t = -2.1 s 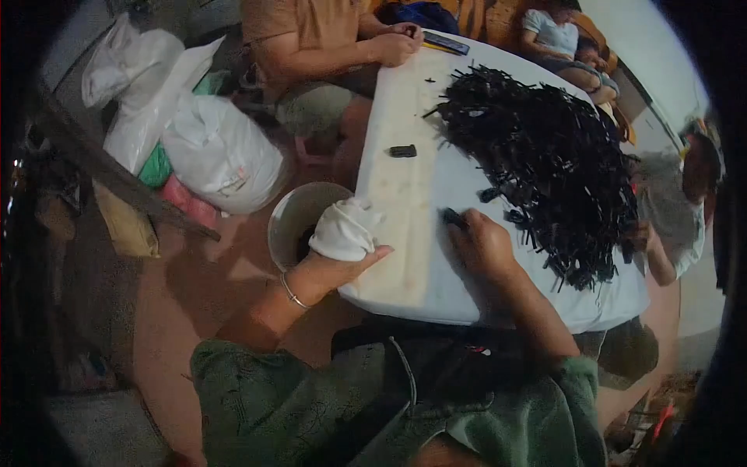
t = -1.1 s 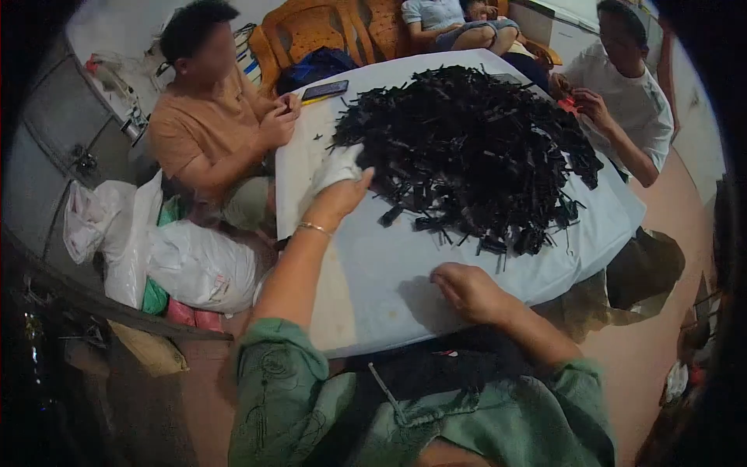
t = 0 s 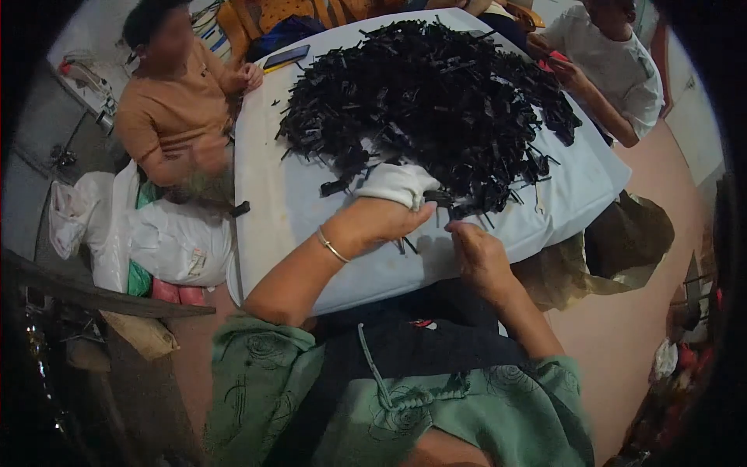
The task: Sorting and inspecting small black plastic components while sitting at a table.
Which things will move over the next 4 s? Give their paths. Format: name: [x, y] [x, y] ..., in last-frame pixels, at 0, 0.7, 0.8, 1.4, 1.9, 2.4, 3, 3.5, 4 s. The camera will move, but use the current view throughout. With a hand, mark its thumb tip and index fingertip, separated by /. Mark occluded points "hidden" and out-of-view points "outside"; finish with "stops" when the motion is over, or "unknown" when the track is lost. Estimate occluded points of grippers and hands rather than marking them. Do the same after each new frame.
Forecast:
small black plastic part: [439, 198] [383, 227] [393, 230] [410, 245] [401, 240] [401, 240] [380, 225] [393, 246] [393, 251]
left hand: [430, 203]/[432, 184] [391, 228]/[392, 208] [403, 237]/[401, 215] [413, 259]/[418, 235] [405, 251]/[405, 225] [405, 250]/[407, 224] [388, 235]/[383, 206] [396, 261]/[404, 235] [402, 265]/[402, 238]
right hand: [459, 235]/[454, 225] [439, 240]/[435, 230] [425, 261]/[418, 249] [419, 241]/[428, 247] [414, 244]/[417, 256] [411, 243]/[409, 260] [416, 255]/[415, 248] [407, 253]/[419, 267] [405, 258]/[411, 274]

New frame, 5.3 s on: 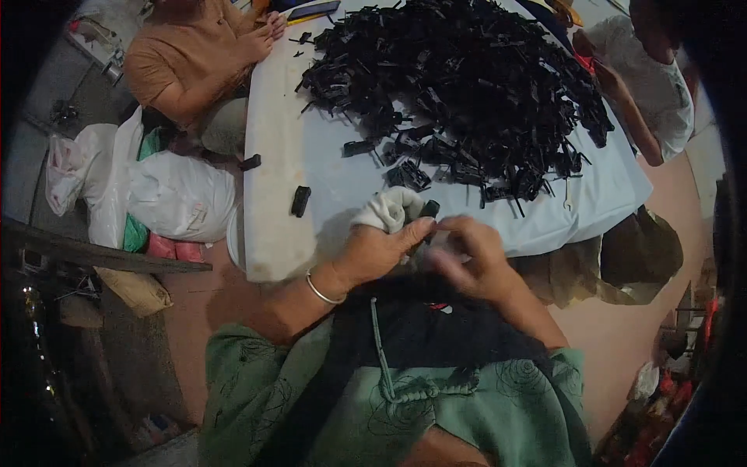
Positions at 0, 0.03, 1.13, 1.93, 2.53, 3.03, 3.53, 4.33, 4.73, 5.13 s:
small black plastic part: [428, 214] [430, 213] [416, 208] [418, 224] [351, 216] [304, 211] stops
small black plastic part: hidden hidden hidden [413, 177] [414, 178] [412, 202] [423, 217] [425, 218] [401, 201] [413, 216]
left hand: [428, 226]/[425, 214] [427, 226]/[424, 213] [421, 223]/[419, 199] [417, 238]/[423, 216] [323, 201]/[331, 184] [395, 204]/[405, 198] [423, 237]/[428, 218] [424, 240]/[420, 215] [400, 213]/[404, 196] [413, 231]/[421, 211]
right hand: [437, 234]/[444, 222] [430, 239]/[440, 223] [439, 219]/[441, 231] [419, 233]/[425, 244] [431, 191]/[439, 189] [433, 235]/[434, 227] [429, 225]/[438, 233] [423, 224]/[428, 242] [432, 232]/[430, 213] [427, 232]/[434, 239]

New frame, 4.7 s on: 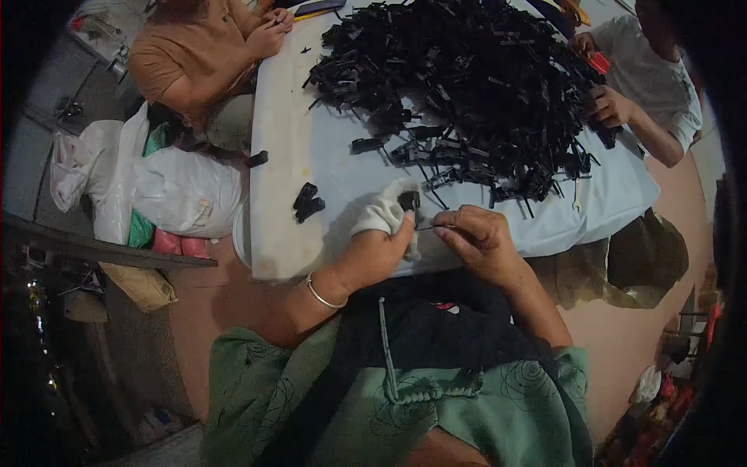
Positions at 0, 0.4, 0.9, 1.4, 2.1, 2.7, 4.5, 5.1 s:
small black plastic part: [409, 202] [421, 218] [353, 199] [289, 182] stops
small black plastic part: [441, 180] [441, 180] [440, 181] [428, 214] [428, 217] [429, 222] [317, 202] [317, 202]
small black plastic part: hidden hidden hidden hidden hidden hidden [438, 214] [416, 197]
left hand: [407, 213]/[411, 195] [420, 231]/[428, 211] [347, 211]/[350, 193] [426, 227]/[431, 203] [429, 229]/[427, 203] [427, 238]/[431, 212] [436, 225]/[437, 202] [414, 207]/[415, 186]
right hand: [439, 231]/[437, 213] [434, 232]/[441, 239] [438, 211]/[448, 214] [436, 237]/[445, 229] [439, 224]/[440, 234] [438, 235]/[444, 242] [436, 224]/[446, 234] [442, 231]/[444, 227]

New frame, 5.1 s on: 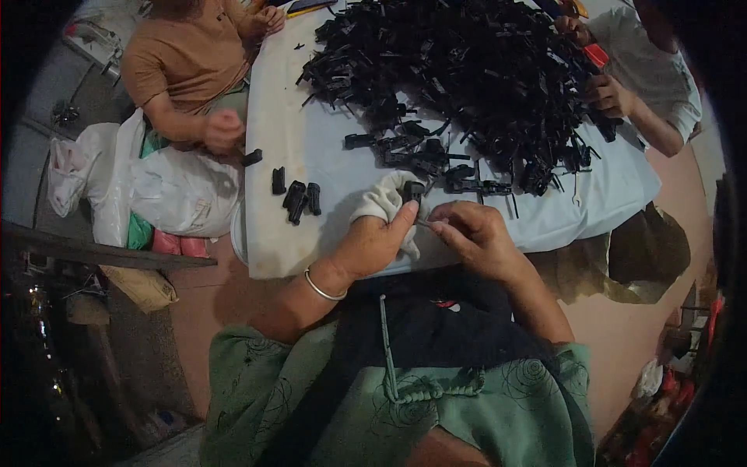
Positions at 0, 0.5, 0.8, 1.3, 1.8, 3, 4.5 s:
small black plastic part: [413, 193] [429, 215] [427, 215] [375, 202] [328, 192] stops
small black plastic part: [460, 174] [460, 174] [460, 174] [461, 184] [459, 178] [436, 203] [429, 211]
left hand: [411, 203]/[412, 182] [425, 232]/[435, 205] [422, 229]/[430, 205] [331, 190]/[335, 171] [444, 195]/[449, 184] [432, 219]/[432, 194] [430, 224]/[436, 195]
right hand: [440, 227]/[442, 223] [440, 224]/[441, 230] [429, 229]/[435, 237] [456, 187]/[471, 182] [476, 167]/[483, 164] [440, 215]/[451, 223] [441, 222]/[447, 235]

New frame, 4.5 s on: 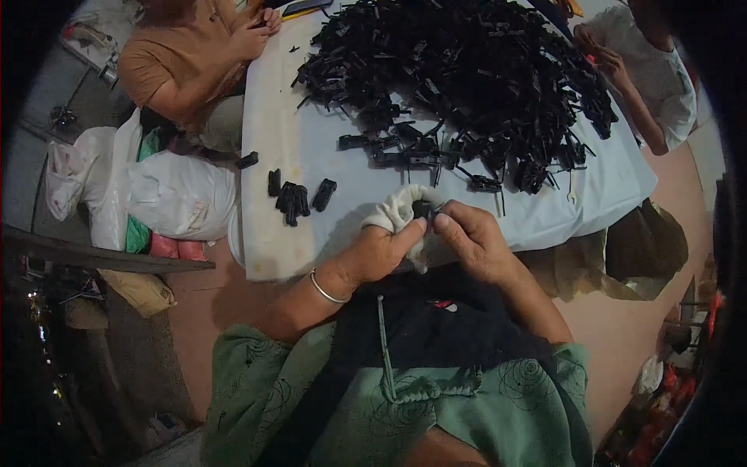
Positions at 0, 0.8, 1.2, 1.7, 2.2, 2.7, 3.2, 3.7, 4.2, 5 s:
small black plastic part: [423, 210] [347, 202] [314, 199] stops
small black plastic part: [484, 183] [475, 195] [418, 206] [444, 213] [436, 215] [413, 196] [425, 212] [347, 180] [282, 156] [282, 156]
small black plastic part: hidden hidden hidden hidden hidden hidden hidden hidden [429, 187] [443, 198]
left hand: [423, 223]/[429, 194] [380, 201]/[386, 166] [425, 208]/[424, 195] [436, 224]/[439, 199] [433, 228]/[434, 201] [420, 208]/[418, 186] [427, 226]/[435, 202] [385, 215]/[390, 199] [423, 201]/[426, 184] [439, 210]/[447, 186]
right hand: [435, 221]/[441, 234] [475, 208]/[483, 197] [471, 202]/[469, 205] [432, 228]/[445, 224] [435, 220]/[441, 235] [442, 221]/[443, 220] [440, 219]/[446, 229] [447, 206]/[455, 212] [466, 220]/[468, 211] [449, 203]/[457, 218]

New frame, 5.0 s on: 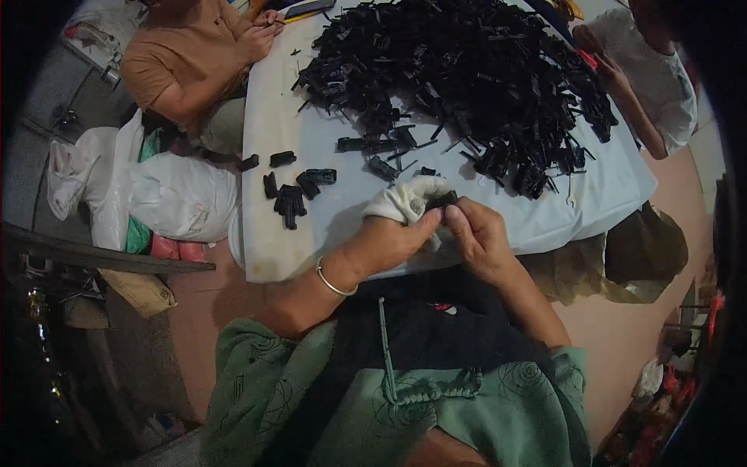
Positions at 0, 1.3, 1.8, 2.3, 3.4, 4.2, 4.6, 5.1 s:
small black plastic part: [442, 202] [435, 218] [431, 217] [429, 224] [320, 201] stops
left hand: [439, 214]/[447, 190] [432, 235]/[440, 201] [431, 233]/[436, 203] [427, 240]/[434, 216] [428, 230]/[430, 207] [429, 235]/[432, 208] [425, 224]/[425, 199] [420, 230]/[427, 202]
right hand: [448, 207]/[456, 222] [439, 222]/[448, 229] [437, 227]/[444, 237] [431, 229]/[437, 246] [430, 242]/[443, 231] [434, 226]/[443, 239] [435, 222]/[435, 236] [436, 228]/[439, 226]

